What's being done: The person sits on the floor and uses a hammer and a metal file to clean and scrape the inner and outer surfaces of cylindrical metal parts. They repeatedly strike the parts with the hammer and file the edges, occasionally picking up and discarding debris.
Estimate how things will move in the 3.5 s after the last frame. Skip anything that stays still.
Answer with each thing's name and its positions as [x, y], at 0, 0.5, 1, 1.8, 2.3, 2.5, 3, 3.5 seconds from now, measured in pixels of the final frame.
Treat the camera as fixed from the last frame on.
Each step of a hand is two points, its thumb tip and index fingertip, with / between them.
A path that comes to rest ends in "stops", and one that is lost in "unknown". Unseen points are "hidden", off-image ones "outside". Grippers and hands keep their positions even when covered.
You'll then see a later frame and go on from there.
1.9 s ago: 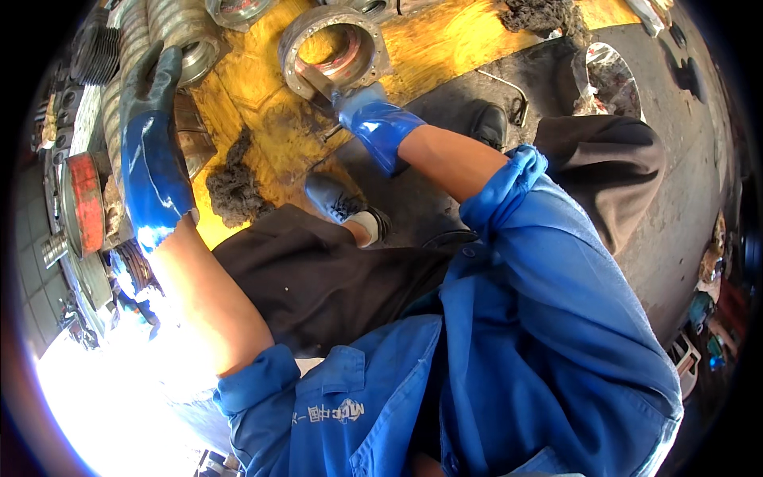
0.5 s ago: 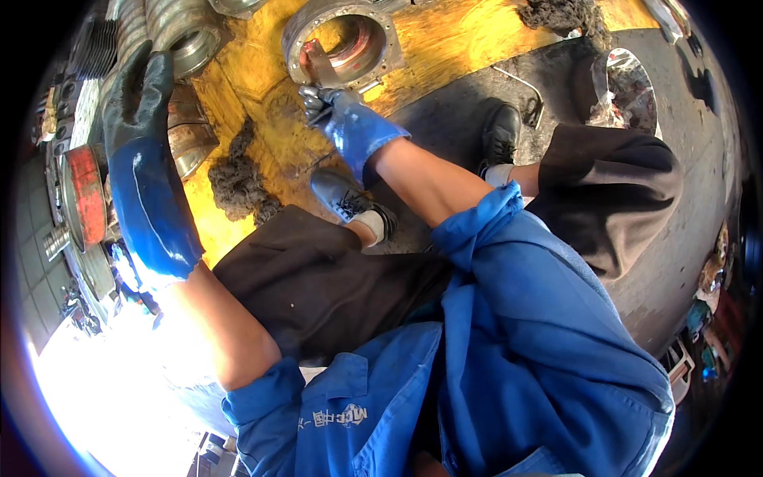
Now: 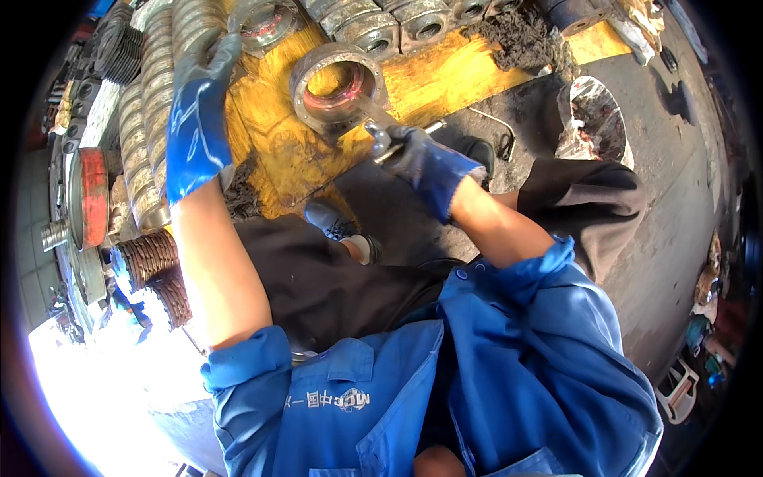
flat metal file with a cross bolt at the handle: [377, 117] [566, 12] [621, 153] [574, 147] [595, 187] [601, 173] [617, 206] [608, 3]
left hand: [238, 38]/[214, 33] [226, 56]/[208, 50] [240, 69]/[224, 57] [240, 67]/[229, 53] [248, 66]/[239, 51] [257, 73]/[246, 58] [249, 75]/[236, 61] [231, 76]/[217, 61]
right hand: [391, 114]/[382, 120] [608, 48]/[598, 40] [629, 166]/[621, 167] [571, 171]/[571, 162] [589, 200]/[595, 187] [608, 198]/[601, 190] [622, 231]/[616, 226] [640, 67]/[602, 37]

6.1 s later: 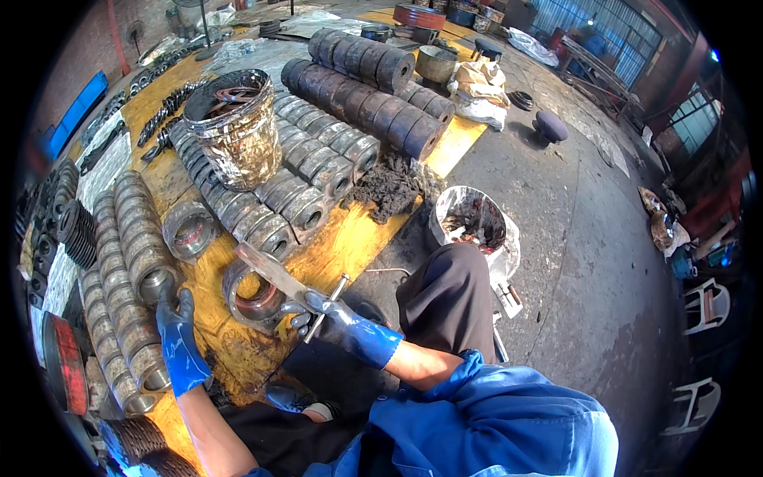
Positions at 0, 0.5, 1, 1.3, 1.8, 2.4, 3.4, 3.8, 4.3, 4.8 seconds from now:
flat metal file with a cross bolt at the handle: [286, 283] [284, 285] [288, 284] [291, 280] [300, 280] [288, 305] [275, 320] [289, 302] [284, 286] [285, 296]
right hand: [312, 293]/[293, 295] [311, 297]/[290, 296] [313, 296]/[294, 297] [319, 290]/[299, 293] [327, 287]/[313, 295] [299, 326]/[303, 332] [279, 332]/[288, 335] [307, 308]/[311, 307] [293, 278]/[290, 275] [302, 316]/[302, 307]

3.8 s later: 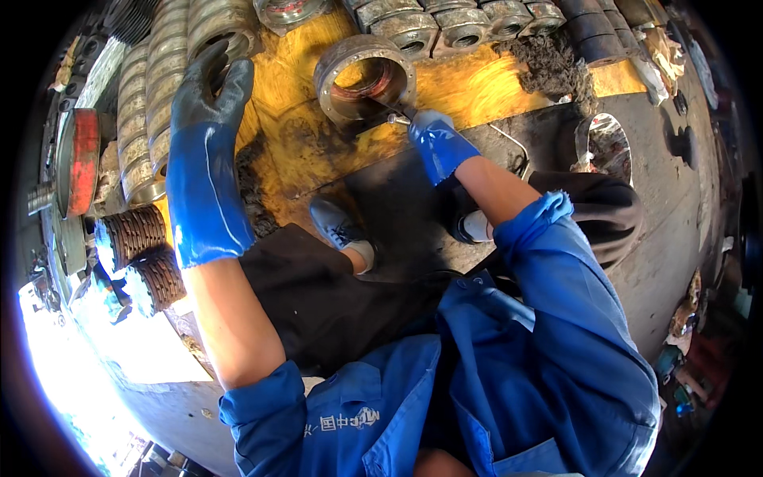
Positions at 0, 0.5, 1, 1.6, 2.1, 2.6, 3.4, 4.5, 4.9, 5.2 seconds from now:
flat metal file with a cross bolt at the handle: [393, 112] [400, 91] [396, 103] [393, 91] [372, 87] [344, 108] [371, 123] [407, 111] [399, 108] [392, 112]
right hand: [413, 128]/[416, 129] [418, 88]/[412, 83] [404, 135]/[408, 124] [364, 128]/[369, 118] [356, 129]/[360, 120] [352, 132]/[358, 123] [386, 122]/[374, 105] [420, 124]/[415, 124] [408, 123]/[411, 124] [399, 124]/[405, 127]

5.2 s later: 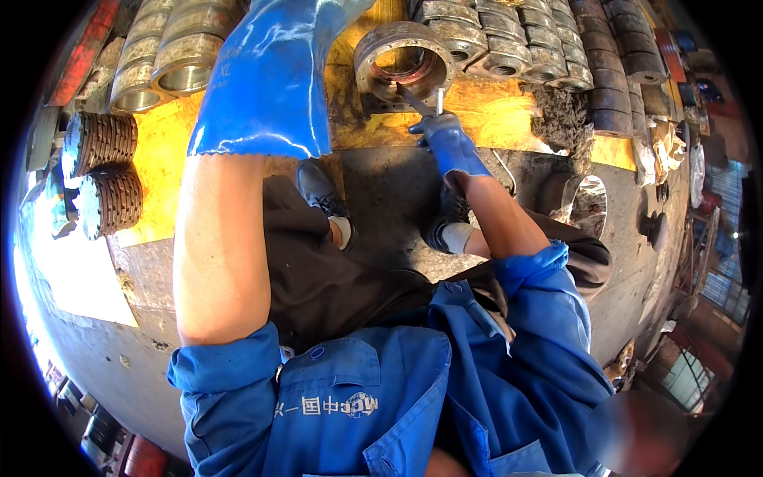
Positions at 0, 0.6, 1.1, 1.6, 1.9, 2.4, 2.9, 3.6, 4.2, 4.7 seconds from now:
flat metal file with a cross bolt at the handle: [420, 106] [429, 107] [538, 98] [620, 224] [578, 248] [563, 264] [550, 289] [689, 140] [655, 83] [652, 99]
round steel bearing housing with bolt holes: [403, 66] [403, 66] [403, 66] [403, 66] [403, 66] [403, 66] [403, 66] [407, 67] [396, 69] [410, 101]
left hand: [380, 4]/outside outside outside [363, 1]/outside [378, 10]/outside [384, 41]/[380, 13] [387, 88]/[375, 78] [389, 71]/[400, 78] [365, 57]/[379, 54] [377, 96]/[397, 91]
right hand: [423, 120]/[424, 124] [435, 117]/[424, 120] [567, 125]/[552, 127] [621, 241]/[614, 233] [569, 270]/[573, 258] [551, 291]/[559, 280] [550, 305]/[550, 304] [688, 186]/[685, 177] [669, 134]/[662, 120] [671, 147]/[668, 140]

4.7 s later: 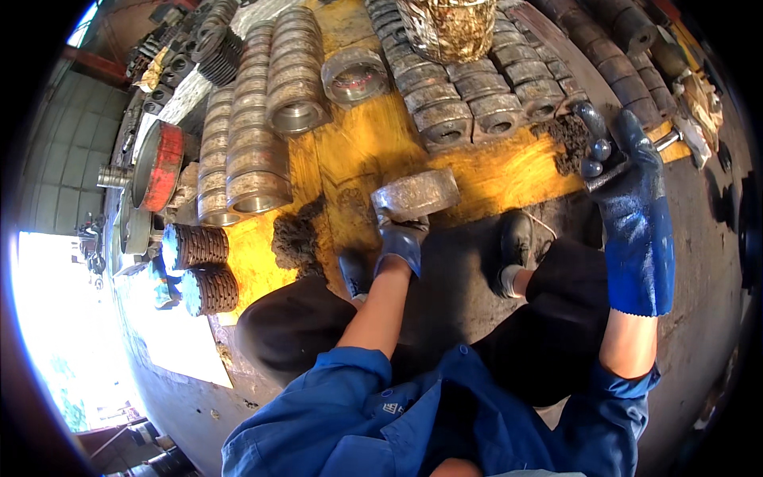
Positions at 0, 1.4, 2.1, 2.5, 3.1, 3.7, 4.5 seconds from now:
flat metal file with a cross bolt at the handle: [575, 83] [389, 142] [427, 133] [423, 151] [445, 187] [435, 204] [427, 195]
round steel bearing housing with bolt holes: [416, 196] [409, 193] [430, 159] [394, 171] [391, 188] stops
left hand: [387, 201]/[400, 192] [384, 210]/[401, 196] [399, 155]/[405, 151] [379, 169]/[397, 164] [371, 185]/[362, 191] [386, 166]/[377, 167] [382, 211]/[363, 172]
right hand: [630, 120]/[621, 115] [415, 151]/[409, 148] [435, 155]/[441, 148] [424, 170]/[429, 161] [460, 205]/[455, 200] [457, 216]/[446, 207] [439, 209]/[433, 210]

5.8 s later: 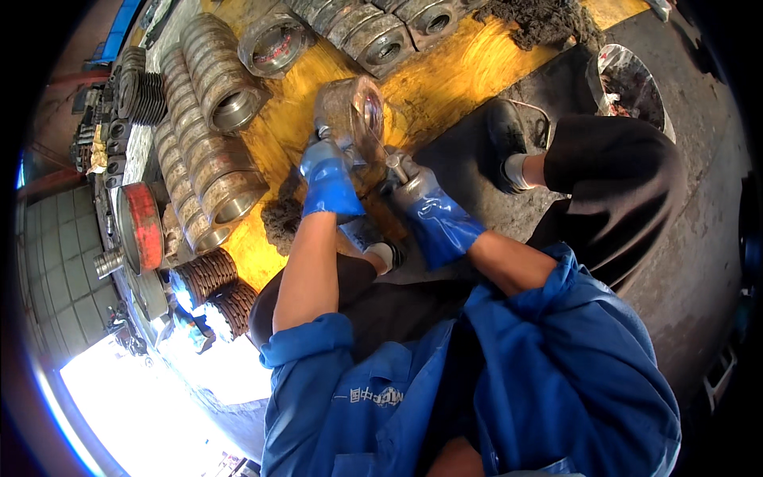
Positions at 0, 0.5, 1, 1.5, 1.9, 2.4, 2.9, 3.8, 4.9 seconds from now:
flat metal file with a cross bolt at the handle: [385, 153] [388, 106] [389, 132] [391, 132] [404, 121] [391, 172] [385, 161] [379, 154] [388, 133]
right hand: [389, 166]/[382, 155] [388, 132]/[385, 132] [401, 144]/[395, 145] [407, 134]/[400, 137] [408, 136]/[405, 144] [397, 195]/[391, 178] [397, 192]/[390, 167] [404, 203]/[405, 187] [403, 159]/[395, 152]

